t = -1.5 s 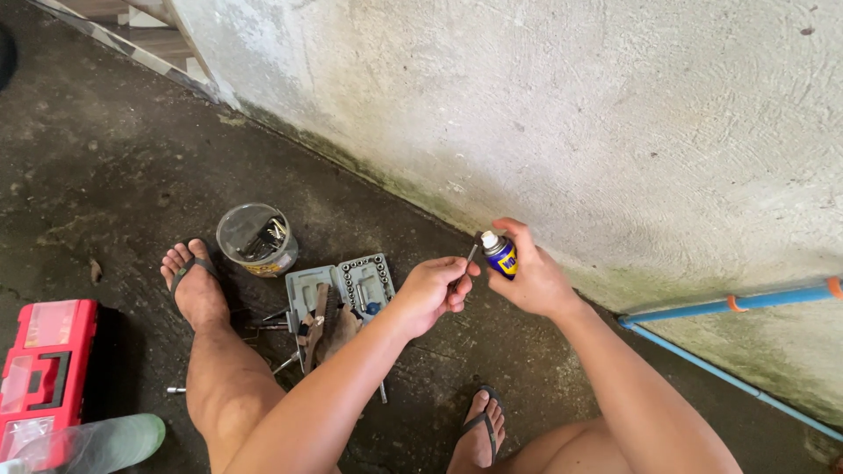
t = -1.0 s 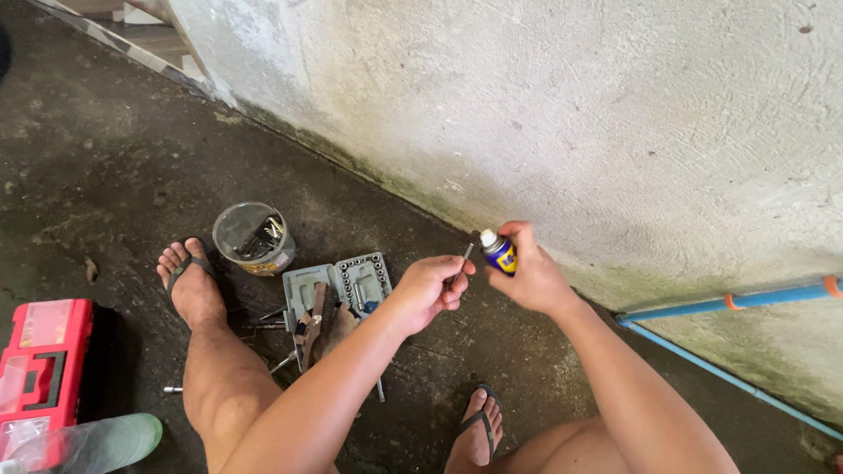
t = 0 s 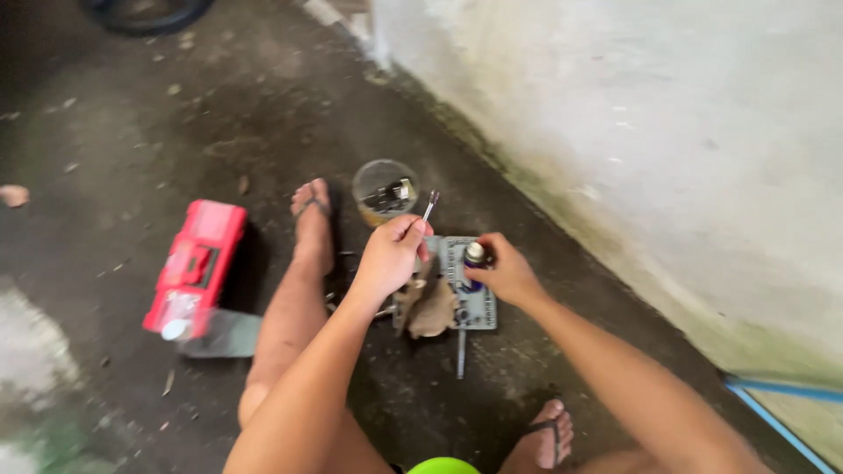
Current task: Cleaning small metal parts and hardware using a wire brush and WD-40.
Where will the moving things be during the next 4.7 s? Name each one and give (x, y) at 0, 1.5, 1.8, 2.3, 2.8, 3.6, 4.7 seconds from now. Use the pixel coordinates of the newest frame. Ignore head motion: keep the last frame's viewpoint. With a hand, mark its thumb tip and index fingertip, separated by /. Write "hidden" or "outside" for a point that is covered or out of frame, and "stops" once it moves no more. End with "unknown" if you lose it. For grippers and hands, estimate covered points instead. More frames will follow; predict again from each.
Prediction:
blue WD-40 spray can: (474, 266) (394, 252) stops
small metal socket bit with shaft: (428, 211) (525, 252) (549, 273) (529, 279) (562, 253) (626, 253) (594, 254)
wooden-handled wire brush: (412, 292) (412, 292) (412, 292) (424, 290) (443, 267) (571, 247) (597, 253)
left hand: (423, 225)/(431, 238) (521, 266)/(522, 270) (537, 285)/(527, 282) (426, 308)/(412, 300) (428, 285)/(419, 274) (537, 254)/(521, 270) (563, 259)/(549, 270)
right hand: (467, 273)/(479, 242) (530, 270)/(512, 256) (545, 284)/(537, 279) (532, 284)/(520, 286) (569, 261)/(552, 270) (635, 261)/(629, 264) (598, 261)/(595, 267)

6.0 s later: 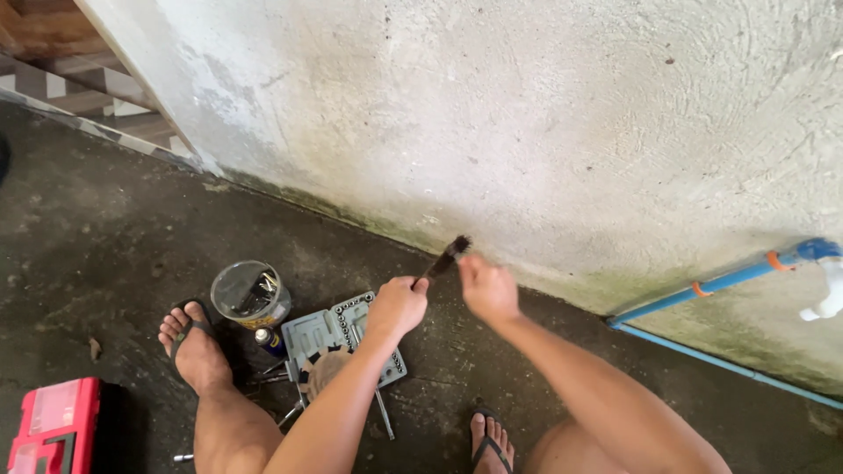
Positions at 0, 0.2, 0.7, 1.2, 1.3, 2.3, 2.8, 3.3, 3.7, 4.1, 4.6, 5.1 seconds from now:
small metal socket bit with shaft: (460, 261) (476, 254) (476, 249) (475, 255) (462, 262) (475, 250) (472, 255) (469, 258) (449, 267) (457, 264) (443, 276) (448, 269)
right hand: (463, 261)/(464, 269) (479, 254)/(478, 267) (479, 248)/(481, 261) (477, 254)/(476, 263) (466, 260)/(466, 268) (477, 250)/(479, 262) (474, 256)/(476, 270) (471, 256)/(474, 267) (452, 271)/(454, 274) (459, 264)/(460, 274) (446, 280)/(452, 287) (452, 273)/(457, 282)

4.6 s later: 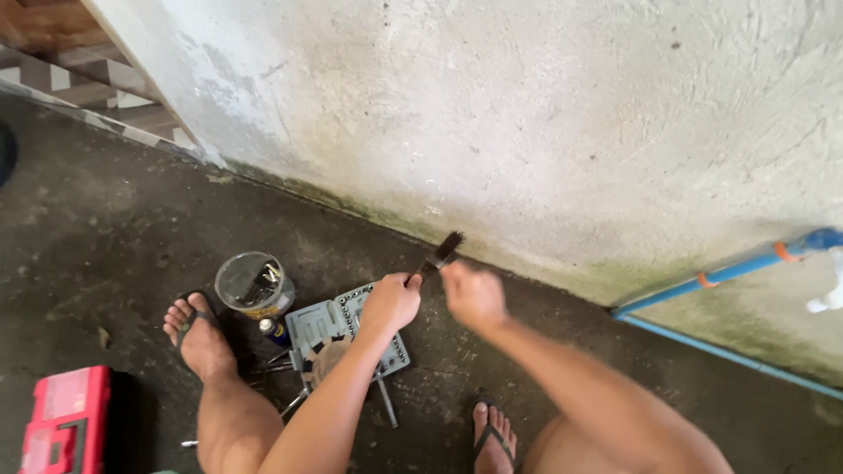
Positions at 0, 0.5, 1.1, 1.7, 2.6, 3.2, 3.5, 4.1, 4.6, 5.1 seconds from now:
small metal socket bit with shaft: (443, 267) (448, 260) (453, 253) (474, 242) (447, 263) (450, 260) (460, 253) (470, 251) (461, 256) (451, 262)
right hand: (445, 272)/(451, 278) (451, 264)/(456, 273) (454, 254)/(461, 263) (476, 246)/(480, 261) (454, 265)/(454, 270) (453, 263)/(458, 273) (465, 257)/(471, 269) (471, 249)/(474, 260) (464, 257)/(470, 267) (452, 266)/(459, 273)

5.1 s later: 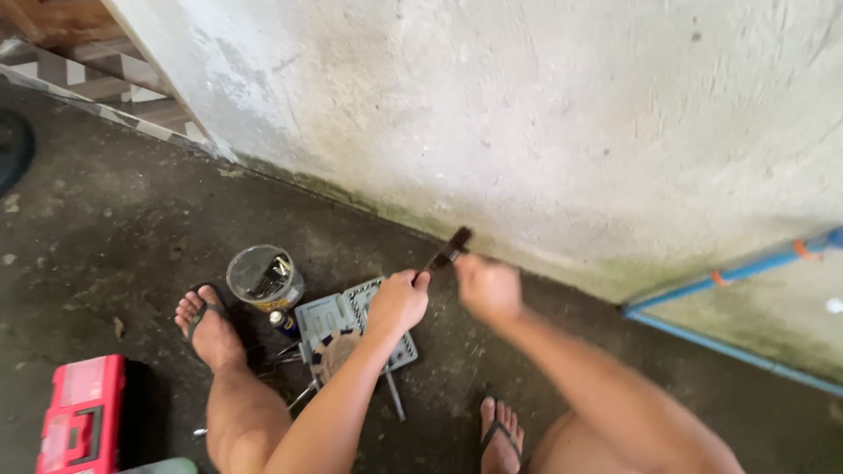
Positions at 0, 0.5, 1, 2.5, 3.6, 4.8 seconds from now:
small metal socket bit with shaft: (458, 258) (507, 228) (499, 230) (468, 250) (454, 258) (482, 247)
right hand: (460, 262)/(467, 269) (514, 226)/(509, 245) (504, 231)/(499, 247) (473, 249)/(474, 259) (461, 267)/(469, 275) (486, 248)/(487, 257)

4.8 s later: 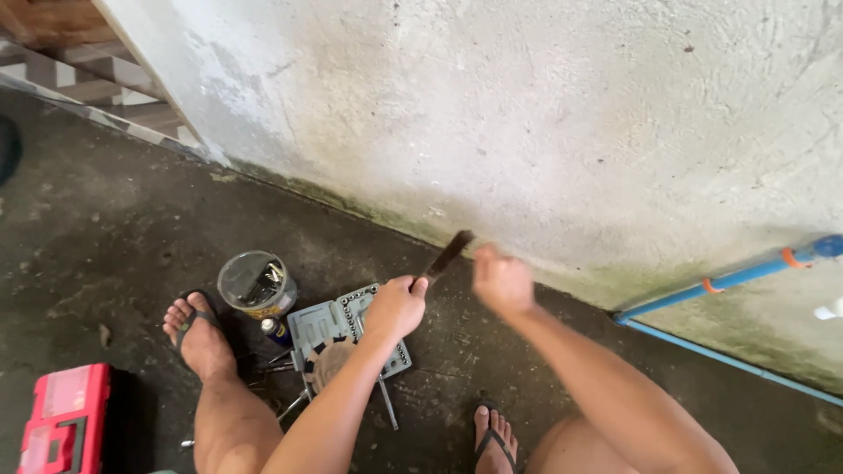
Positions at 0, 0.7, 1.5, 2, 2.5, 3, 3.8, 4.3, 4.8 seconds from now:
small metal socket bit with shaft: (477, 252) (473, 254) (472, 253) (462, 263) (452, 267) (451, 267) (464, 259) (465, 258) (456, 264)
right hand: (481, 252)/(482, 262) (478, 256)/(480, 263) (475, 252)/(474, 261) (466, 268)/(472, 273) (456, 274)/(460, 278) (456, 273)/(460, 279) (468, 267)/(470, 275) (472, 262)/(472, 269) (466, 269)/(465, 278)

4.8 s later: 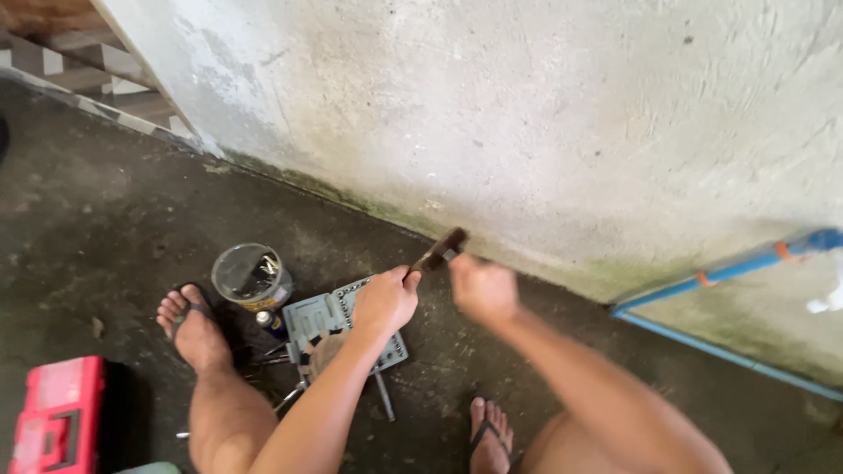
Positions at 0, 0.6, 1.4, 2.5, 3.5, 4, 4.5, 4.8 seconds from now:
small metal socket bit with shaft: (452, 258) (479, 239) (458, 253) (484, 234) (474, 221) (480, 225) (473, 230) (449, 257)
right hand: (462, 263)/(461, 272) (481, 243)/(489, 255) (463, 258)/(469, 263) (497, 237)/(504, 264) (479, 231)/(475, 244) (482, 233)/(482, 240) (479, 243)/(480, 248) (454, 261)/(460, 280)

